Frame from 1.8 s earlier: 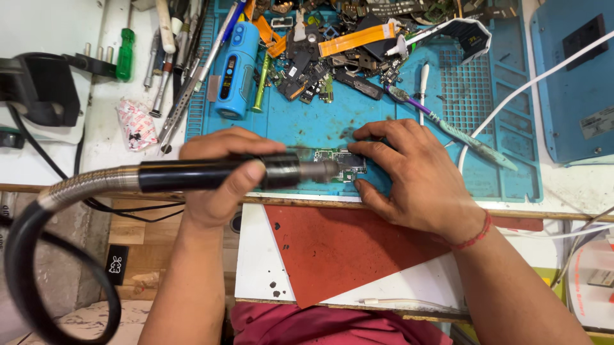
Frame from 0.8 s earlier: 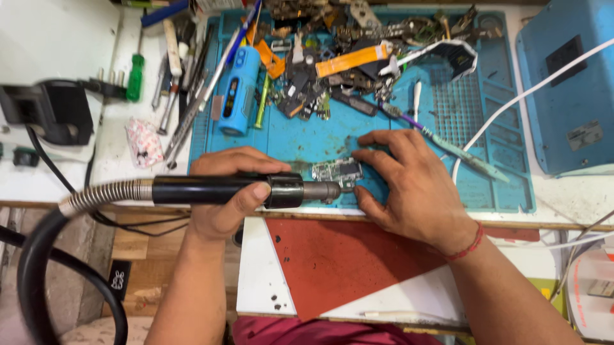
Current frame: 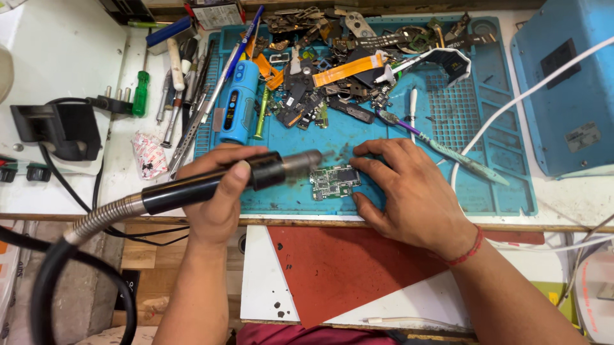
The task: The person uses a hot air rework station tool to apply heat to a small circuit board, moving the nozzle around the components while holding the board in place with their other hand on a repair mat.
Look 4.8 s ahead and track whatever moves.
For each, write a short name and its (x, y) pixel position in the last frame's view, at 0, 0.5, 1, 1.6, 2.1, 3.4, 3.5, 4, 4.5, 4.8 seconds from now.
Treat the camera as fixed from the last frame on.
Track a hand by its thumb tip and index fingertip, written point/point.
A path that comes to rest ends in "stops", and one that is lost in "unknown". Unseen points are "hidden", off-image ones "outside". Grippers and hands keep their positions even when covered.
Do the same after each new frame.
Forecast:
black hot air rework wand: (225, 180) (225, 181) (222, 185) (233, 191) (235, 193) (227, 191) (215, 182) (220, 184) (227, 195) (233, 198)

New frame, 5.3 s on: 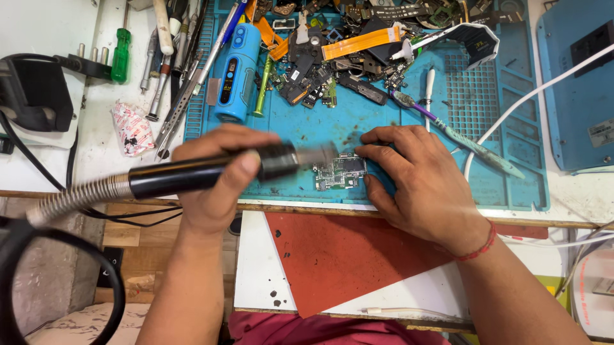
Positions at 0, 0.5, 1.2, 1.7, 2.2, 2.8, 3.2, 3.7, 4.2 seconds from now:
black hot air rework wand: (225, 169) (224, 167) (222, 166) (225, 174) (229, 174) (233, 170) (237, 176) (228, 168) (214, 168)
left hand: (252, 160)/(264, 142) (253, 164)/(266, 149) (253, 165)/(265, 148) (258, 179)/(270, 156) (263, 173)/(273, 151) (271, 173)/(278, 151) (275, 177)/(279, 150) (266, 173)/(274, 149) (244, 159)/(257, 143)

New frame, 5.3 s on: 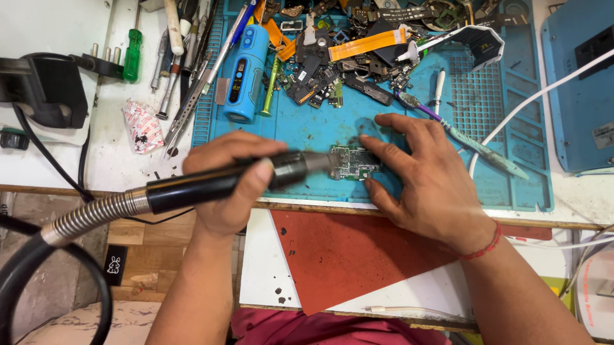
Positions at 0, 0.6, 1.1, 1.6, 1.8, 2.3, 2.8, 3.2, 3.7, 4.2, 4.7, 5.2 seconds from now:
black hot air rework wand: (234, 180) (222, 178) (229, 192) (229, 196) (224, 192) (230, 186) (252, 192) (239, 174) (235, 172) (237, 171) (242, 186) (243, 184)
left hand: (263, 162)/(269, 148) (257, 167)/(265, 155) (260, 170)/(267, 158) (258, 175)/(266, 159) (249, 176)/(260, 160) (264, 176)/(271, 156) (284, 184)/(287, 161) (275, 175)/(279, 154) (271, 173)/(277, 153) (274, 174)/(279, 152) (274, 179)/(282, 157) (272, 173)/(279, 152)

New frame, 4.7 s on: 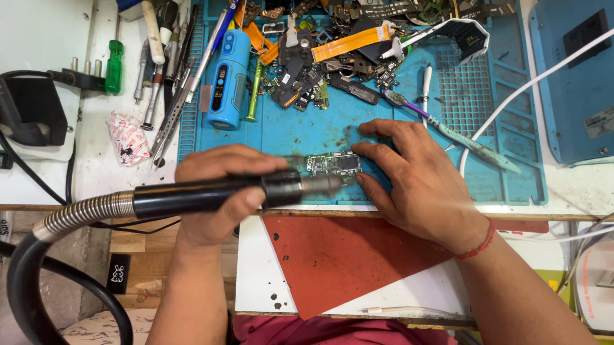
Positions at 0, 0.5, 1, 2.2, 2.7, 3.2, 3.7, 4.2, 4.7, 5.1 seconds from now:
black hot air rework wand: (228, 194) (229, 192) (232, 182) (223, 176) (223, 174) (224, 182) (225, 183) (236, 183) (235, 180) (228, 182)
left hand: (259, 185)/(268, 161) (257, 180)/(265, 157) (258, 172)/(263, 154) (255, 176)/(263, 155) (255, 176)/(263, 153) (263, 180)/(265, 158) (258, 191)/(268, 162) (269, 192)/(277, 161) (264, 184)/(276, 160) (254, 182)/(266, 163)

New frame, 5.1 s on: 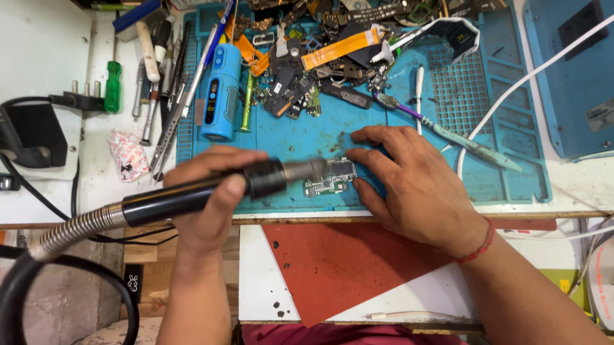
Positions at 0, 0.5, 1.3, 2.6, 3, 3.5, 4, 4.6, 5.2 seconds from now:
black hot air rework wand: (218, 192) (215, 195) (235, 207) (213, 200) (219, 198) (221, 193) (216, 192) (228, 201) (218, 189)
left hand: (242, 192)/(256, 171) (238, 189)/(253, 165) (260, 203)/(266, 171) (233, 192)/(248, 165) (239, 193)/(253, 168) (253, 191)/(259, 168) (247, 191)/(256, 165) (250, 191)/(260, 167) (253, 188)/(261, 165)

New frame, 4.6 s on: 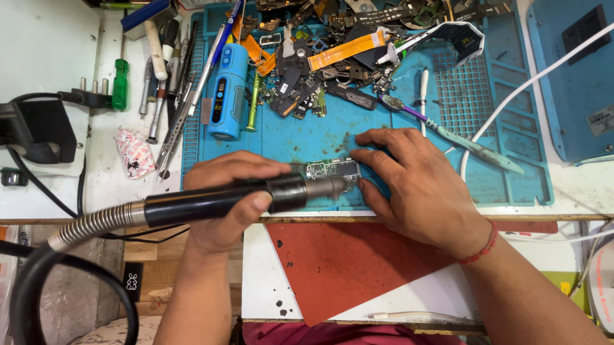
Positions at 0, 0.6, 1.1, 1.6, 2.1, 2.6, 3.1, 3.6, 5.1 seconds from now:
black hot air rework wand: (237, 199) (227, 187) (225, 185) (223, 185) (228, 196) (226, 205) (227, 197) (229, 195) (219, 189)

